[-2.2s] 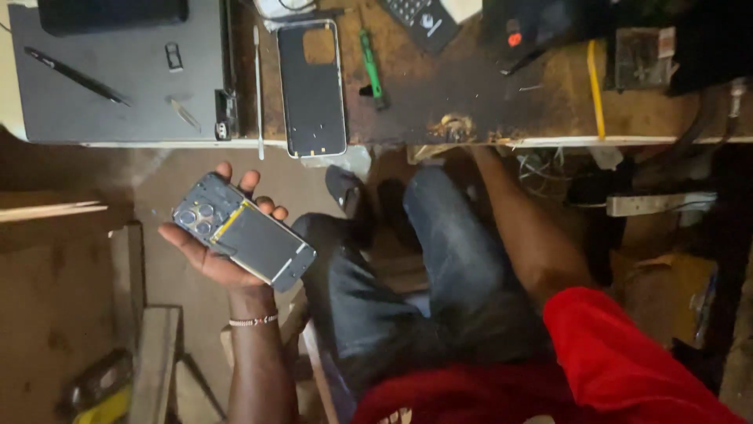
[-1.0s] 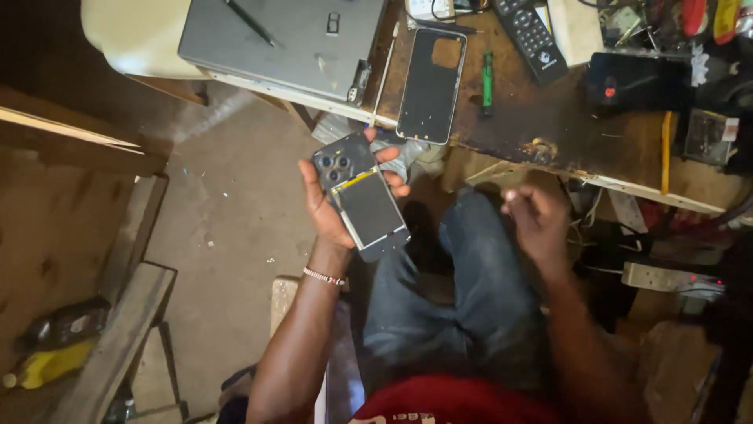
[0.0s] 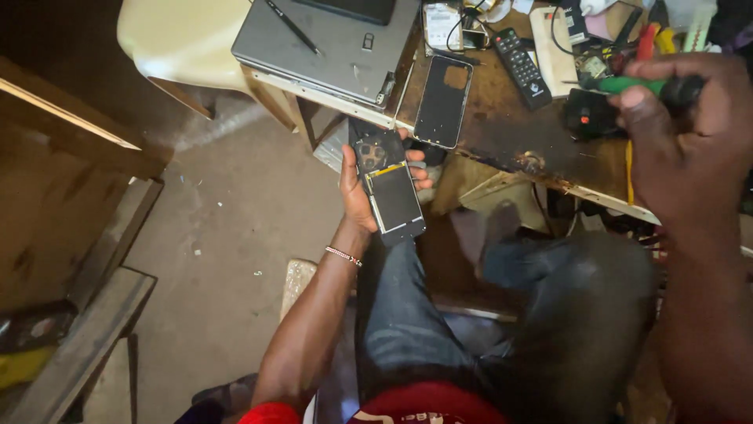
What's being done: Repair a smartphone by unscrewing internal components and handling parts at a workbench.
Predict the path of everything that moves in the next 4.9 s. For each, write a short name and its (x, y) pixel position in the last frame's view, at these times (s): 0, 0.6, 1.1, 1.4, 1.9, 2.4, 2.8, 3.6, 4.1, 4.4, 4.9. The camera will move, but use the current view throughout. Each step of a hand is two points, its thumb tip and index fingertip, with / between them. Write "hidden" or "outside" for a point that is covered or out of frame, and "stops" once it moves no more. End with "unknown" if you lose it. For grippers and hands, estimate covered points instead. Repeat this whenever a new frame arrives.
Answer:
opened smartphone: (389, 186) (439, 150) (432, 143) (430, 139) (431, 138) (432, 139) (432, 140) (436, 141) (437, 141) (441, 147) (443, 142)
green screwdriver: (635, 86) (517, 95) (482, 109) (493, 110) (492, 103) (490, 102) (489, 106) (497, 110) (494, 105) (499, 113) (499, 104)
black motherboard cover with camera window: (379, 151) (436, 115) (429, 110) (428, 112) (427, 111) (428, 111) (429, 112) (437, 113) (437, 113) (442, 119) (442, 116)
left hand: (345, 149)/(406, 134) (403, 105)/(467, 100) (394, 102)/(460, 96) (393, 103)/(458, 99) (393, 105)/(455, 103) (393, 103)/(457, 99) (394, 104)/(457, 99) (405, 106)/(462, 103) (407, 107)/(462, 103) (413, 111)/(468, 110) (412, 109)/(466, 107)
right hand: (633, 84)/(652, 70) (536, 66)/(544, 53) (489, 83)/(492, 66) (491, 83)/(500, 70) (491, 69)/(491, 62) (491, 70)/(499, 55) (490, 79)/(494, 62) (492, 85)/(497, 74) (482, 84)/(499, 65) (483, 90)/(507, 74) (483, 83)/(499, 56)

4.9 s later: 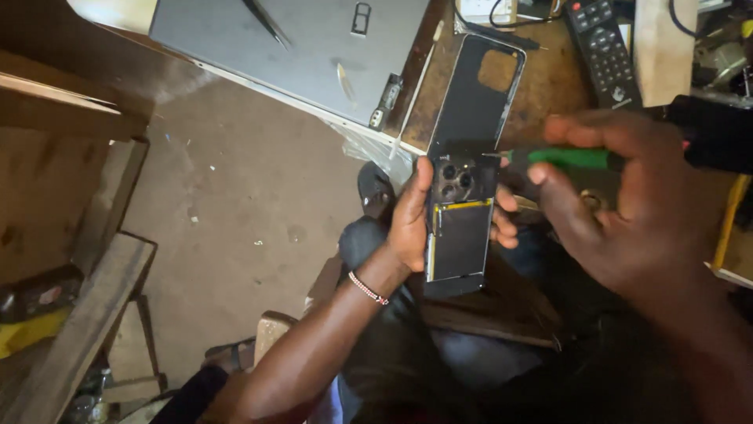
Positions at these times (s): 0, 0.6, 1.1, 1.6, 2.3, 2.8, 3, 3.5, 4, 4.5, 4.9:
green screwdriver: (558, 158) (568, 154) (565, 152) (547, 162) (561, 157) (581, 172) (579, 164) (584, 167) (578, 173) (552, 179) (558, 172)
black motherboard cover with camera window: (466, 177) (462, 175) (461, 174) (462, 174) (463, 175) (461, 176) (458, 176) (460, 176) (457, 174) (455, 170) (450, 168)
left hand: (420, 160)/(506, 165) (415, 157)/(505, 157) (417, 157)/(505, 158) (416, 158)/(503, 193) (416, 158)/(508, 162) (410, 161)/(512, 157) (405, 159)/(509, 155) (407, 159)/(511, 156) (404, 157)/(508, 155) (403, 153)/(504, 149) (398, 154)/(499, 147)
right hand: (541, 169)/(579, 126) (560, 169)/(596, 138) (562, 166)/(591, 129) (557, 184)/(549, 141) (556, 165)/(589, 138) (585, 181)/(620, 170) (582, 175)/(624, 155) (574, 171)/(616, 149) (569, 174)/(594, 153) (538, 198)/(548, 181) (549, 180)/(571, 161)

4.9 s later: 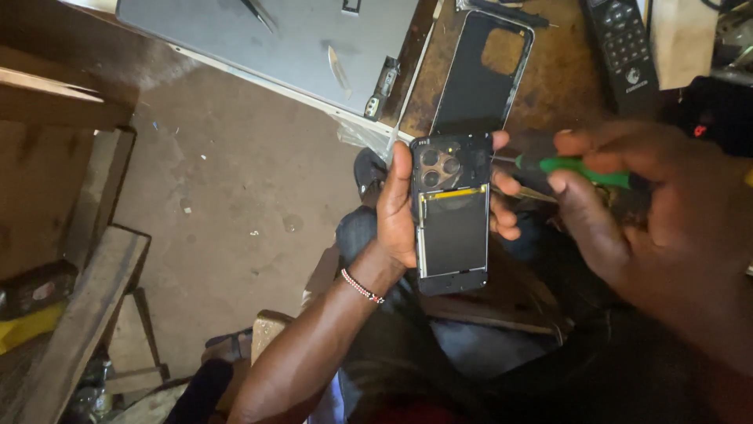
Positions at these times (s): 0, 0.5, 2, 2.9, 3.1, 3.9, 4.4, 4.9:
opened smartphone: (452, 212) (452, 211) (466, 232) (455, 219) stops
green screwdriver: (572, 168) (584, 170) hidden (624, 47) (619, 48) (581, 134) (589, 141) (588, 133)
black motherboard cover with camera window: (452, 163) (452, 161) (474, 187) (458, 170) stops
left hand: (395, 148)/(506, 139) (395, 147)/(505, 138) (437, 178)/(516, 221) (407, 155)/(505, 145) stops
right hand: (562, 177)/(586, 157) (578, 189)/(594, 159) (504, 184)/(519, 176) (643, 50)/(646, 29) (622, 64)/(633, 43) (590, 136)/(633, 90) (594, 138)/(608, 113) (595, 141)/(641, 92)

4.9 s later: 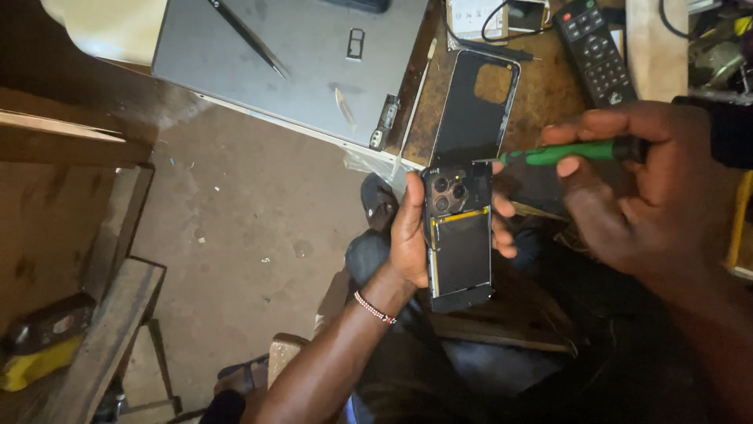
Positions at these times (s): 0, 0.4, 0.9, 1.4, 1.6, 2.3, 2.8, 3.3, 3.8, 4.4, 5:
opened smartphone: (459, 234) (459, 234) (460, 235) (459, 231) (459, 231) (462, 233) (460, 235) (458, 235) (461, 241) (467, 247) (466, 249)
green screwdriver: (565, 153) (563, 156) (560, 158) (548, 164) (541, 171) (551, 167) (565, 170) (574, 88) (543, 91) hidden hidden
black motherboard cover with camera window: (458, 188) (459, 190) (458, 190) (458, 189) (457, 188) (460, 189) (457, 189) (455, 189) (460, 194) (468, 200) (467, 199)
left hand: (408, 179)/(501, 167) (409, 178)/(500, 170) (408, 179)/(498, 170) (409, 175)/(496, 173) (408, 177)/(497, 190) (408, 178)/(498, 174) (407, 179)/(502, 168) (404, 178)/(500, 166) (411, 182)/(505, 173) (421, 186)/(512, 181) (419, 184)/(508, 180)
right hand: (571, 159)/(606, 117) (572, 160)/(609, 117) (571, 163)/(602, 120) (554, 174)/(557, 134) (538, 181)/(553, 154) (552, 178)/(576, 150) (559, 178)/(578, 158) (593, 109)/(578, 110) (550, 139)/(542, 114) (528, 124)/(530, 113) (523, 128)/(515, 118)

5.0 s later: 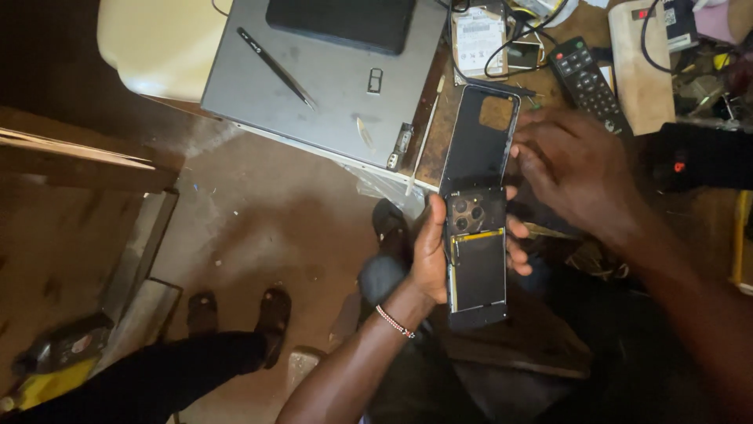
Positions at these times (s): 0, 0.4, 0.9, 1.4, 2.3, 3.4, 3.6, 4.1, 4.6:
opened smartphone: (476, 256) (481, 270) (488, 273) (488, 277) (478, 266) stops
small scalpel blade: (365, 132) (365, 132) (365, 132) (422, 162) (542, 225) (524, 239) stops
left hand: (432, 197)/(513, 193) (430, 205)/(510, 237) (409, 212)/(475, 225) (435, 214)/(496, 221) (427, 200)/(515, 195) (428, 200)/(521, 200) (430, 203)/(519, 204) (427, 203)/(522, 205) (432, 205)/(525, 206)
right hand: (524, 147)/(517, 139) (419, 199)/(419, 178) (374, 173)/(383, 150) (385, 166)/(394, 158) (550, 239)/(558, 209) (532, 247)/(524, 237) (539, 246)/(529, 234) stops

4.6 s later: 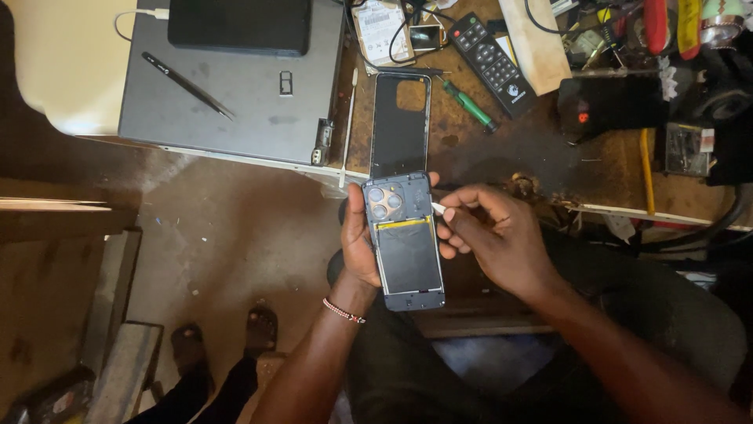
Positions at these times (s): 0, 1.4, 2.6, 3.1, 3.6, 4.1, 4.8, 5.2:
small scalpel blade: (439, 208) (443, 205) (443, 204) (444, 203) (423, 200) (364, 167) (292, 126) (292, 126)
black motherboard cover with camera window: (398, 198) (400, 196) (399, 196) (397, 196) (393, 192) (376, 190) (387, 192) (405, 199)
left hand: (351, 194)/(436, 180) (351, 192)/(435, 178) (352, 191)/(435, 179) (351, 190)/(434, 181) (354, 188)/(423, 169) (351, 183)/(398, 185) (346, 186)/(417, 180) (362, 188)/(436, 196)
right hand: (449, 213)/(444, 203) (451, 208)/(447, 198) (449, 208)/(445, 200) (449, 207)/(444, 200) (423, 219)/(419, 197) (356, 185)/(353, 167) (423, 210)/(405, 170) (430, 221)/(417, 176)

